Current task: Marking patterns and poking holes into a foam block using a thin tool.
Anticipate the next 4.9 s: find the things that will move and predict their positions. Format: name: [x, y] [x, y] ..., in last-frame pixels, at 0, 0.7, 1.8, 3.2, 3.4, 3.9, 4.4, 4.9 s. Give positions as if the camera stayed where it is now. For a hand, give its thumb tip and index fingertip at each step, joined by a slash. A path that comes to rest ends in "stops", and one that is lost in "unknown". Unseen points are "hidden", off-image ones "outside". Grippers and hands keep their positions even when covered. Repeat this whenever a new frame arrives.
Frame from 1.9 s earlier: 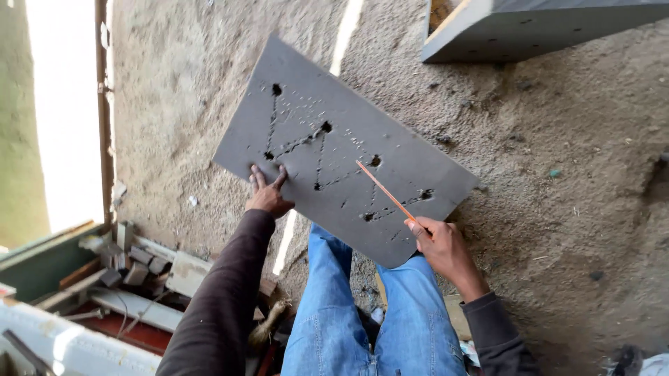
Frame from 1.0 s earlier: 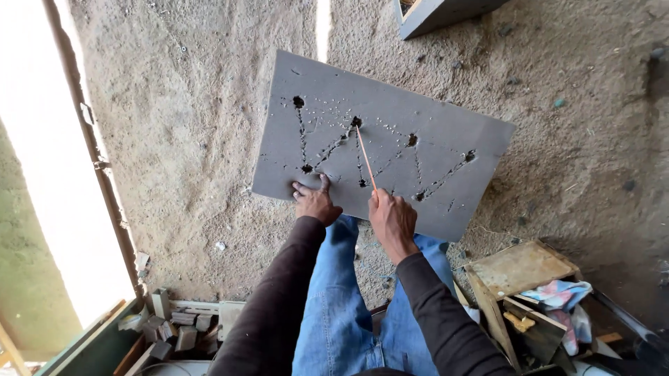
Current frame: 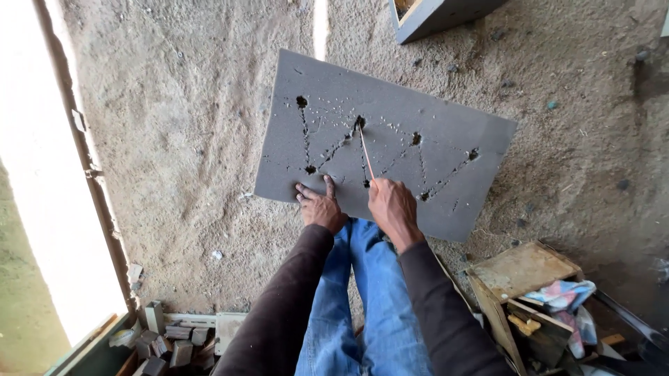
thin orange hacksaw blade: [370, 167] [371, 167] [366, 176] [372, 195] [372, 197] [372, 203] [372, 207] [394, 215]
left hand: [337, 208]/[324, 174] [333, 206]/[323, 175] [339, 191]/[346, 150] [330, 186]/[347, 150] stops
right hand: [373, 183]/[375, 199] [375, 179]/[375, 197] [371, 191]/[371, 208] [374, 211]/[372, 225] [377, 217]/[374, 232] [379, 223]/[377, 238] [376, 228]/[374, 241] [398, 243]/[396, 259]

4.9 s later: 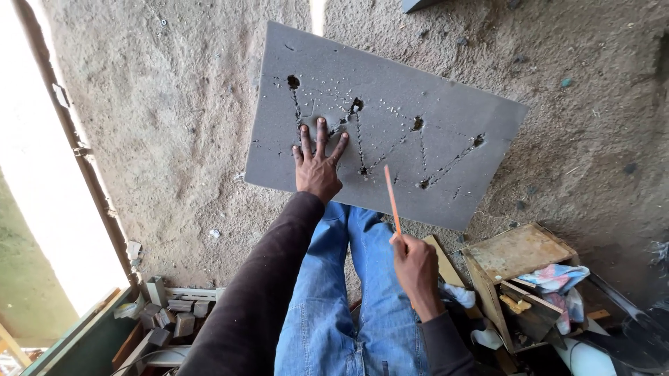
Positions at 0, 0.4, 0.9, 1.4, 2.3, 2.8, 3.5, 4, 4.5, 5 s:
thin orange hacksaw blade: [394, 207] [406, 176] [411, 164] [404, 170] [407, 163] [394, 164] [378, 175] [367, 179] [359, 193] [349, 196]
left hand: [327, 177]/[346, 135] [332, 182]/[346, 134] [337, 182]/[347, 132] [338, 183]/[347, 132] [340, 185]/[346, 132] [339, 183]/[346, 130] [319, 170]/[336, 115] [314, 169]/[334, 116] [314, 168]/[333, 116] [308, 165]/[334, 116]
right hand: [397, 237]/[394, 253] [403, 187]/[387, 192] [407, 175]/[393, 179] [404, 176]/[387, 183] [400, 173]/[385, 188] [391, 173]/[380, 185] [372, 184]/[356, 190] [360, 189]/[346, 191] [351, 206]/[335, 212] [338, 212]/[323, 222]

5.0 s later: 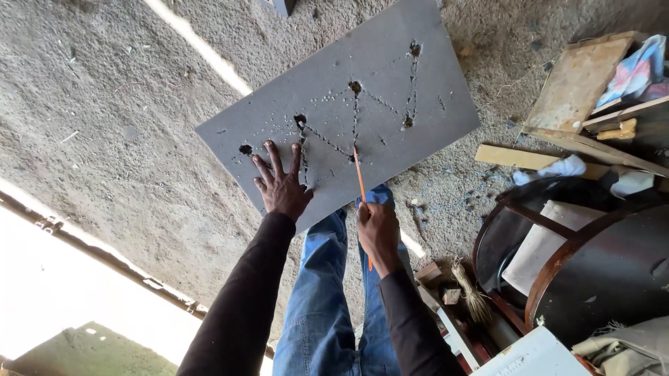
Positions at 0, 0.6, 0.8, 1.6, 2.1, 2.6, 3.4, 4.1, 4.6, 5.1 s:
thin orange hacksaw blade: [362, 188] [355, 189] [361, 192] [436, 118] [408, 112] [398, 112] [390, 109] [397, 112] [400, 109] [402, 117]
left hand: [313, 194]/[296, 145] [309, 194]/[296, 145] [310, 195]/[297, 146] [355, 175]/[360, 130] [358, 179]/[362, 131] [358, 176]/[364, 127] [368, 173]/[369, 124] stops
right hand: [364, 206]/[361, 224] [357, 201]/[357, 220] [366, 212]/[365, 233] [436, 134]/[424, 147] [436, 136]/[434, 144] [430, 134]/[430, 140] [416, 127]/[420, 137] [422, 136]/[427, 149] [432, 132]/[430, 140] [436, 142]/[436, 150]

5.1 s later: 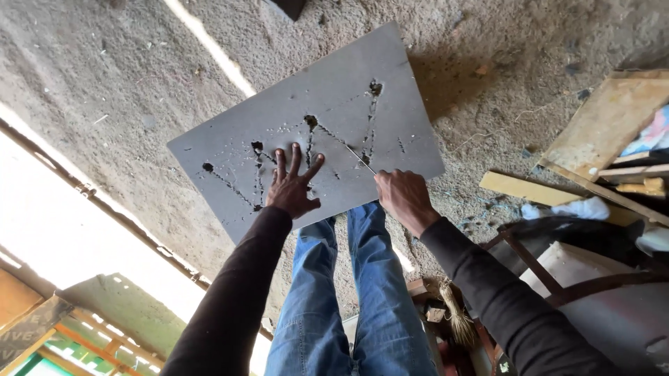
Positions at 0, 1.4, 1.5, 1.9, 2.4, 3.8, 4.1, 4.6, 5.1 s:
thin orange hacksaw blade: [355, 156] [380, 174] [380, 176] [383, 179] [382, 176] [386, 148] [388, 150] [387, 145] [382, 146]
right hand: [386, 185]/[387, 193] [397, 195]/[400, 205] [401, 196]/[402, 209] [400, 199]/[401, 214] [399, 199]/[401, 214] [383, 168]/[376, 176] [383, 185]/[385, 181] [381, 178]/[382, 180] [379, 184]/[380, 182]

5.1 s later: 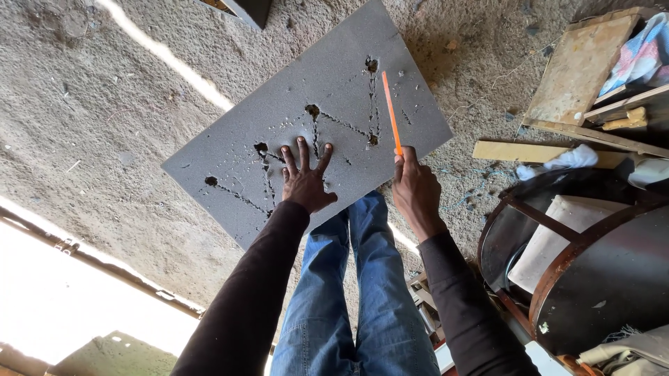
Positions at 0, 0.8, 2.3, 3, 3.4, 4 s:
thin orange hacksaw blade: [393, 120] [384, 115] [383, 125] [382, 132] [379, 145] [387, 163]
right hand: [399, 158]/[398, 157] [390, 149]/[392, 160] [392, 149]/[391, 157] [389, 154]/[387, 164] [384, 167]/[381, 179] [392, 191]/[385, 199]

